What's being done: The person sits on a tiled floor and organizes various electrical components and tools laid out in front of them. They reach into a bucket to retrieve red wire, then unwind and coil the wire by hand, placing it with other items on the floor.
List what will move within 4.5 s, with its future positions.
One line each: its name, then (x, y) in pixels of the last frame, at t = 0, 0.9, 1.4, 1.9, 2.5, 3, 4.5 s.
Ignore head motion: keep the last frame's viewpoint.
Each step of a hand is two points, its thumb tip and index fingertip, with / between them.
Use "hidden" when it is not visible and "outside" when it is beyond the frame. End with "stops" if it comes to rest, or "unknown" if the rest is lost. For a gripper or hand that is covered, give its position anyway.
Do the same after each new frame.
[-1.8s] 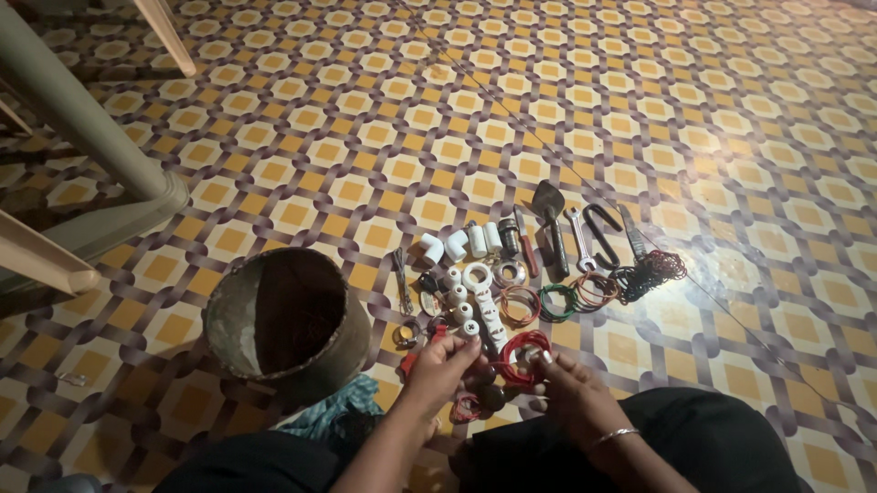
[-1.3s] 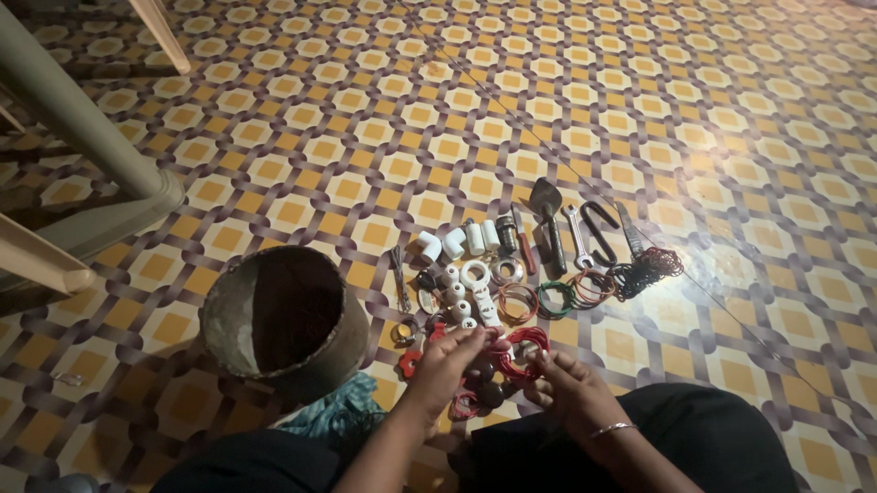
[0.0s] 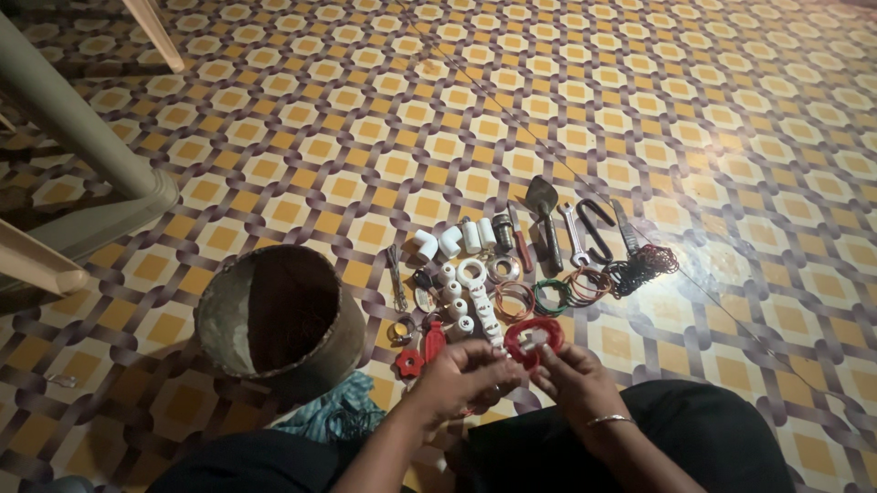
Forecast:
red wire: (533, 341) (493, 368) (484, 377) (475, 376) (542, 383) (756, 483) (659, 449)
left hand: (505, 371)/(501, 373) (501, 365)/(495, 343) (483, 371)/(488, 353) (472, 360)/(482, 350) (572, 388)/(577, 366) (819, 492)/(804, 439) (708, 467)/(681, 429)
right hand: (548, 350)/(537, 351) (529, 360)/(519, 364) (571, 339)/(565, 336) (595, 346)/(595, 345) outside (833, 464)/(780, 430) (780, 459)/(776, 477)

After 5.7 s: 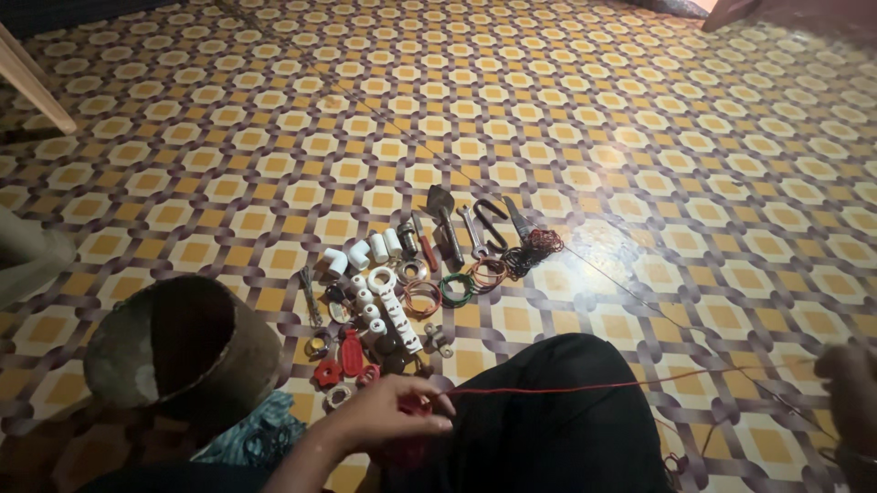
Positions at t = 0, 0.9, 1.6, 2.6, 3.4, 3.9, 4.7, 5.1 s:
red wire: (418, 418) (442, 383) (505, 365) (377, 355) (445, 346) (506, 353) (460, 347) (433, 383)
left hand: (453, 428)/(456, 419) (456, 378)/(459, 363) (516, 304)/(522, 305) (345, 305)/(361, 318) (404, 288)/(421, 294) (386, 292)/(395, 289) (467, 323)/(470, 325) (405, 347)/(412, 342)
right hand: (794, 356)/(796, 371) (735, 330)/(728, 344) (498, 432)/(492, 404) (788, 353)/(800, 347) (523, 383)/(517, 375) (739, 367)/(745, 362) (518, 369)/(519, 337) (430, 389)/(440, 379)

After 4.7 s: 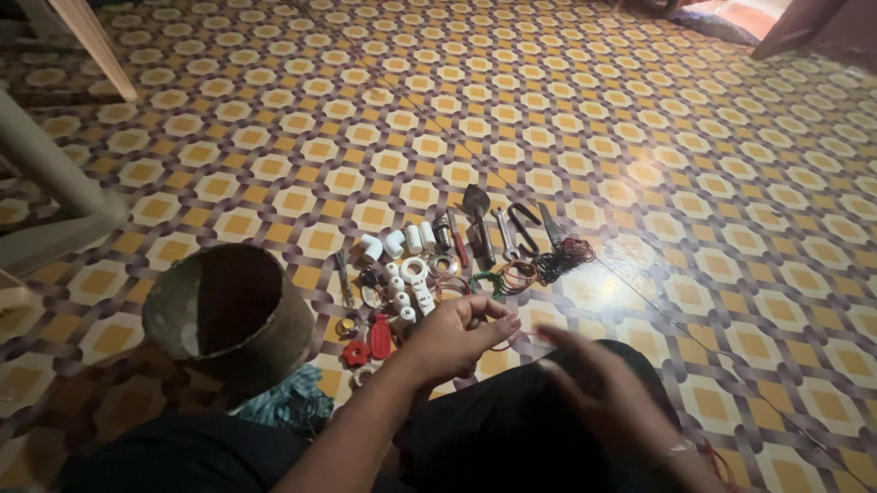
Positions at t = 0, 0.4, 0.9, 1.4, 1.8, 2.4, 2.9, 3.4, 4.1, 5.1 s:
red wire: (504, 340) (471, 373) (452, 364) (439, 365) (418, 343) (407, 341) (402, 361) (397, 344) (376, 338) (429, 359)
left hand: (515, 317)/(513, 320) (449, 335)/(451, 332) (436, 357)/(438, 390) (436, 354)/(460, 356) (417, 359)/(429, 314) (417, 343)/(414, 298) (383, 310)/(411, 323) (401, 351)/(393, 300) (398, 359)/(370, 294) (441, 403)/(447, 332)
right hand: (554, 368)/(556, 338) (467, 378)/(477, 371) (451, 368)/(450, 362) (454, 360)/(446, 341) (445, 364)/(431, 362) (430, 370)/(423, 380) (421, 384)/(418, 390) (425, 382)/(419, 383) (411, 399)/(410, 403) (437, 376)/(432, 366)

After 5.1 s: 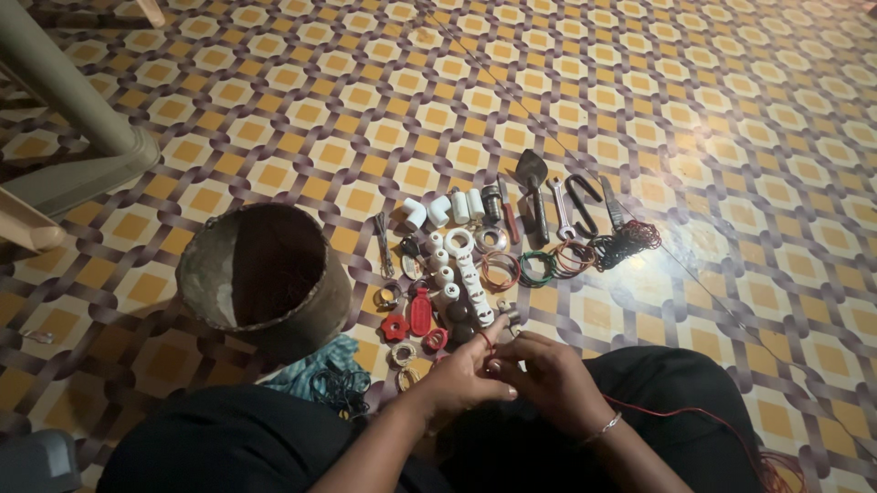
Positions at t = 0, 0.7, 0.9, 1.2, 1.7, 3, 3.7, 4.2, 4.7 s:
red wire: (488, 349) (500, 382) (501, 381) (503, 389) (461, 335) (494, 390) (474, 346) (469, 341) (486, 356)
left hand: (500, 399)/(506, 318) (498, 428)/(542, 399) (495, 428)/(545, 391) (485, 437)/(555, 398) (469, 368)/(493, 296) (517, 371)/(534, 381) (474, 373)/(514, 320) (474, 372)/(506, 317) (488, 399)/(525, 352)
right hand: (500, 372)/(494, 360) (514, 353)/(515, 346) (514, 347)/(518, 341) (513, 351)/(514, 353) (497, 386)/(489, 383) (514, 354)/(507, 352) (505, 395)/(495, 395) (502, 402)/(492, 395) (504, 377)/(497, 370)

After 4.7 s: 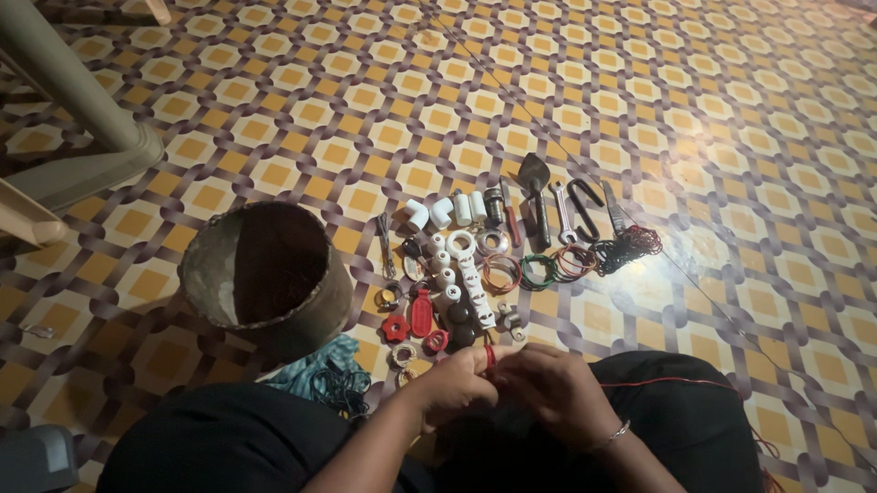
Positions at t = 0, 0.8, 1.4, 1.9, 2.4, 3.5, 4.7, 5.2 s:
red wire: (489, 360) (504, 391) (463, 353) (459, 350) (480, 369) (476, 360) (487, 379) (492, 390)
left hand: (490, 404)/(527, 358) (511, 427)/(549, 411) (451, 298)/(497, 314) (431, 294)/(475, 307) (479, 319)/(512, 347) (436, 296)/(524, 337) (477, 313)/(513, 367) (482, 321)/(525, 374)
right hand: (507, 382)/(500, 375) (518, 362)/(517, 359) (484, 391)/(497, 395) (485, 394)/(498, 404) (502, 384)/(488, 375) (508, 375)/(496, 360) (504, 371)/(499, 354) (510, 356)/(501, 343)

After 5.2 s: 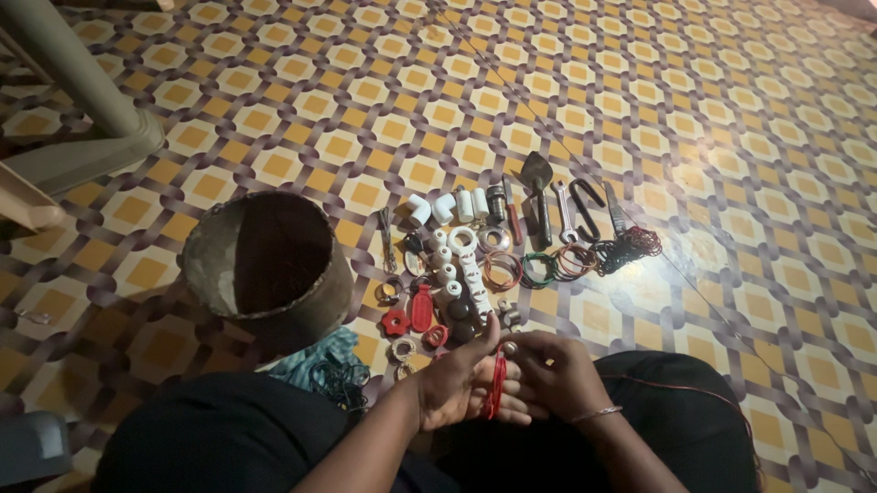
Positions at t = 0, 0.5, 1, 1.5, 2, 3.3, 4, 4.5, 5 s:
red wire: (496, 386) (479, 362) (474, 348) (486, 368) (493, 399) (488, 367) (492, 398) (492, 385) (477, 351)
left hand: (490, 317)/(530, 371) (463, 296)/(530, 350) (444, 288)/(493, 320) (475, 308)/(523, 363) (495, 322)/(538, 398) (476, 310)/(518, 356) (491, 321)/(536, 368) (474, 308)/(547, 390) (431, 289)/(516, 325)
right hand: (515, 353)/(506, 340) (518, 380)/(502, 368) (496, 412)/(484, 408) (510, 377)/(508, 366) (518, 362)/(516, 352) (506, 406)/(502, 397) (516, 366)/(519, 358) (524, 366)/(508, 370) (498, 405)/(501, 402)

